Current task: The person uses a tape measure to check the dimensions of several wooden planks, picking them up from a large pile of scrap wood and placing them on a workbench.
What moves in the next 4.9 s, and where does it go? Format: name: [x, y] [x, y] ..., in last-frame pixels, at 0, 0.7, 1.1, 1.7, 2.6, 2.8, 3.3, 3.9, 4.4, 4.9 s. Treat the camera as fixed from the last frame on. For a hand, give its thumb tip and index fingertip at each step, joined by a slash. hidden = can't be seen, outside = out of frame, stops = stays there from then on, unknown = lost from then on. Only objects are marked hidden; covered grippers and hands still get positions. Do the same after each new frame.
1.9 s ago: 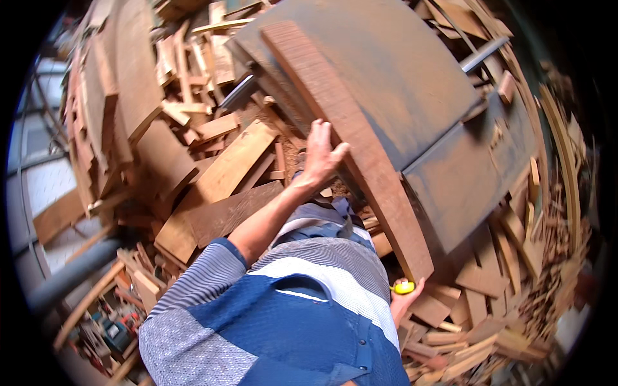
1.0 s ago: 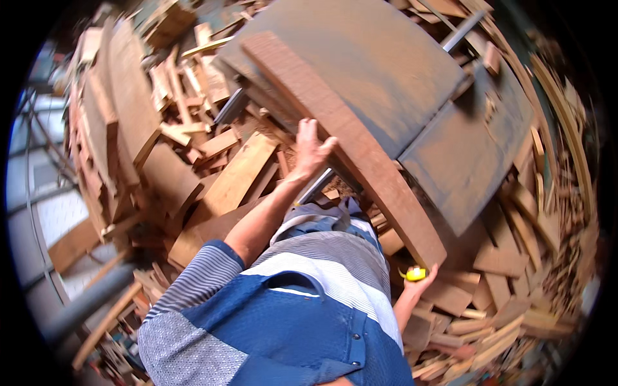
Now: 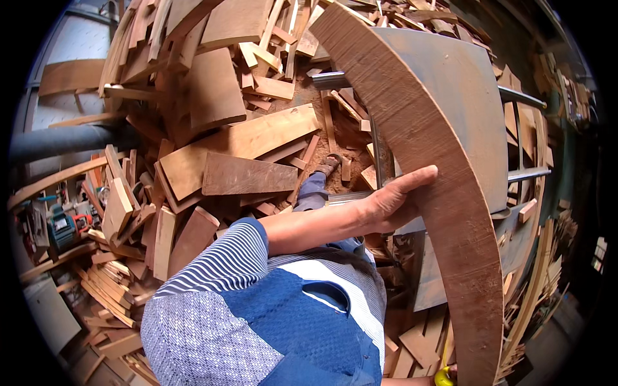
thick reddish-brown plank: [442, 179] [411, 169] [341, 120] [248, 129] [245, 142] [250, 147] [240, 137] [249, 136] stops
yellow tape measure: [444, 377] [444, 263] [378, 226] [320, 194] [353, 202] [352, 201] [356, 199] [354, 218] [360, 242] [352, 276]
left hand: [433, 168]/[446, 170] [327, 127]/[352, 133] [310, 108]/[329, 109] [204, 137]/[189, 143] [188, 153]/[179, 158] [193, 165]/[183, 167] [176, 149]/[169, 150] [337, 195]/[333, 180] [343, 206]/[335, 191] [335, 202]/[338, 190]
right hand: [475, 367]/[482, 350] [467, 239]/[516, 226] [319, 124]/[339, 96] [292, 174]/[296, 150] [349, 183]/[348, 180] [350, 183]/[349, 180] [353, 183]/[352, 179] [355, 208]/[349, 197] [364, 227]/[359, 221] [368, 272]/[365, 270]

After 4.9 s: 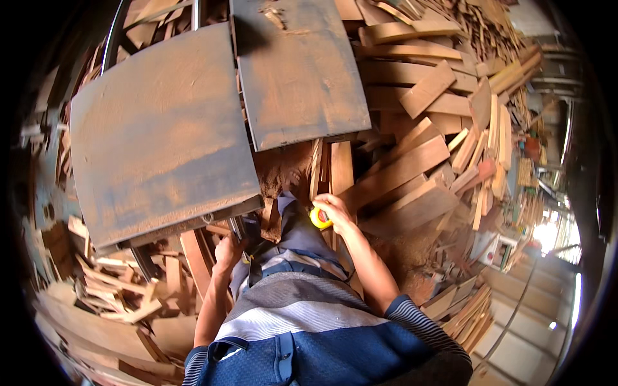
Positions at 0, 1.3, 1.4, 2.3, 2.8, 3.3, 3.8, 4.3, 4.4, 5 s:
yellow tape measure: [320, 218] [337, 249] [343, 238] [392, 138] [412, 123] [437, 188] [413, 260] [420, 252] [421, 250] [413, 233]
wide tan board with a knot and crack: [428, 89] [428, 89] [428, 89] [428, 89] [426, 85] [430, 114] [424, 164] [427, 154] [426, 153] [418, 138]
left hand: [246, 241]/[236, 237] [257, 220]/[246, 219] [304, 193]/[292, 192] [364, 123]/[364, 121] [364, 122]/[364, 121] [399, 113]/[396, 121] [424, 141]/[422, 146] [427, 139]/[428, 139] [423, 132]/[426, 135] [409, 104]/[415, 114]
right hand: [314, 201]/[314, 201] [337, 243]/[336, 242] [341, 241]/[340, 238] [399, 126]/[395, 129] [416, 110]/[415, 113] [444, 176]/[435, 172] [428, 243]/[417, 234] [435, 237]/[430, 229] [434, 235]/[430, 228] [428, 219]/[422, 216]

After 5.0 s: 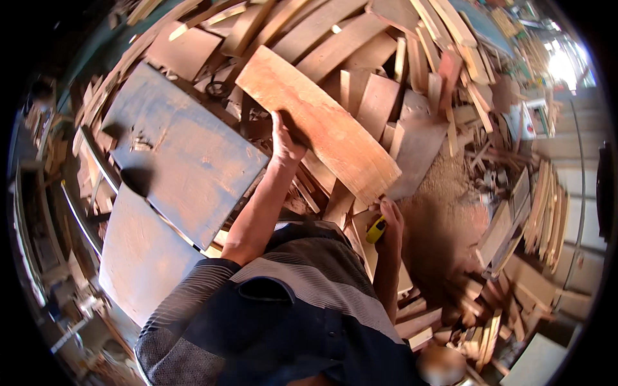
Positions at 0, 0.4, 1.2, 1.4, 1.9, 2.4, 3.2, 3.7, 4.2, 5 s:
yellow tape measure: [376, 229] [363, 240] [391, 192] [399, 176] [421, 126] [348, 201] [376, 237] [366, 232] [370, 262] [357, 247]
wide tan board with a knot and crack: [319, 123] [331, 133] [339, 121] [352, 125] [365, 145] [317, 119] [296, 133] [297, 135] [303, 130] [285, 149]
left hand: [272, 109]/[298, 101] [289, 112]/[314, 110] [321, 117]/[333, 119] [333, 128]/[341, 129] [344, 154]/[346, 151] [300, 116]/[307, 114] [256, 106]/[272, 107] [258, 109]/[274, 110] [263, 109]/[280, 108] [280, 123]/[290, 125]
right hand: [385, 203]/[380, 199] [374, 216]/[371, 210] [348, 252]/[346, 248] [351, 246]/[348, 241] [448, 112]/[434, 105] [346, 203]/[349, 191] [371, 239]/[376, 227] [364, 236]/[364, 224] [383, 248]/[383, 242] [368, 235]/[362, 222]

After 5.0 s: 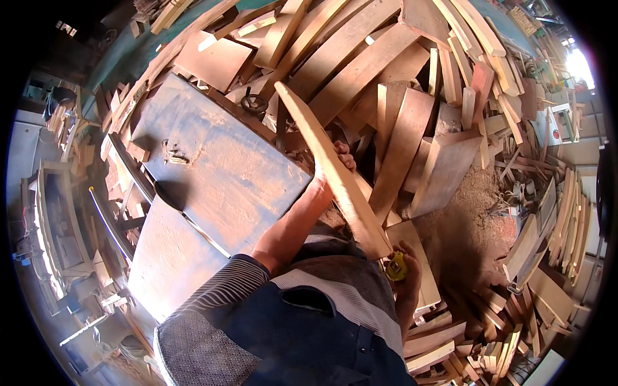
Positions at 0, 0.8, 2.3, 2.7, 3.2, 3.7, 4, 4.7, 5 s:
wide tan board with a knot and crack: [333, 171] [320, 183] [325, 188] [335, 195] [343, 192] [345, 179] [351, 167] [349, 166] [354, 175]
left hand: [327, 143]/[338, 147] [345, 140]/[360, 143] [344, 148]/[355, 151] [345, 166]/[357, 167] [347, 170]/[352, 173] [318, 149]/[343, 152] [317, 142]/[330, 148] [324, 146]/[331, 153] [325, 158]/[333, 162]
right hand: [407, 256]/[401, 243] [394, 257]/[394, 245] [390, 251]/[390, 241] [391, 253]/[389, 243] [390, 254]/[389, 243] [389, 252]/[388, 240] [405, 243]/[393, 237] [396, 241]/[392, 235] [407, 245]/[403, 241]

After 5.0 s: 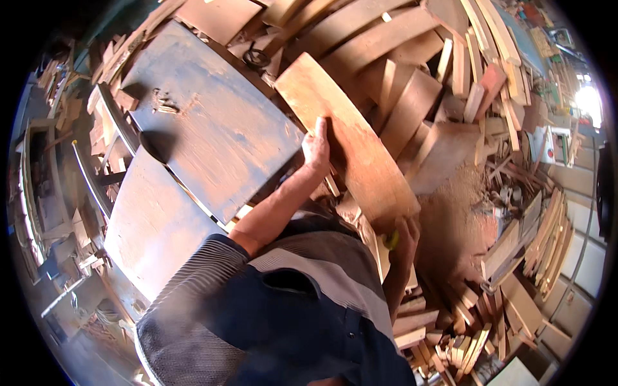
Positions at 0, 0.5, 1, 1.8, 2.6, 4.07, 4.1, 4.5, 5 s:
yellow tape measure: [390, 239] [400, 237] [324, 236] [323, 260] [314, 217] [296, 221] stops
wide tan board with a knot and crack: [351, 141] [311, 187] [251, 267] [239, 271] [233, 228] [222, 241] stops
left hand: [321, 120]/[328, 125] [261, 186]/[276, 174] [225, 285]/[225, 256] [223, 280]/[222, 262] [223, 288]/[224, 285] [201, 278]/[193, 278] stops
right hand: [399, 221]/[395, 216] [391, 226]/[388, 213] [322, 236]/[299, 245] [304, 247]/[305, 245] [293, 209]/[299, 193] [276, 211]/[281, 210] [276, 211]/[280, 210] [275, 211]/[282, 211] [276, 209]/[281, 206]

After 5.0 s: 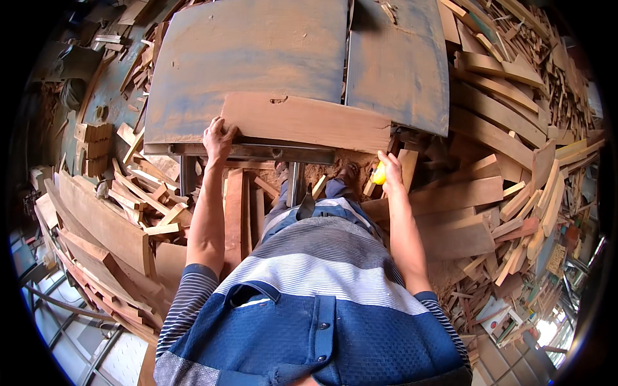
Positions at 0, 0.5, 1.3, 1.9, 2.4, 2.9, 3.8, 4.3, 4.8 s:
yellow tape measure: [380, 174] [380, 174] [380, 174] [381, 174] [383, 177] [383, 176] [383, 170] [398, 155] [395, 155]
wide tan board with a knot and crack: [307, 122] [308, 121] [307, 121] [307, 121] [307, 119] [307, 118] [308, 118] [314, 104] [305, 93]
left hand: [235, 127]/[225, 119] [236, 127]/[227, 119] [236, 127]/[226, 119] [235, 127]/[226, 119] [237, 127]/[229, 120] [238, 127]/[230, 120] [235, 128]/[226, 121] [239, 110]/[228, 96] [276, 101]/[272, 73]
right hand: [380, 150]/[380, 152] [380, 150]/[380, 155] [380, 150]/[380, 156] [381, 150]/[380, 157] [382, 150]/[384, 155] [383, 150]/[383, 155] [386, 147]/[386, 152] [404, 130]/[404, 127] [402, 125]/[405, 118]

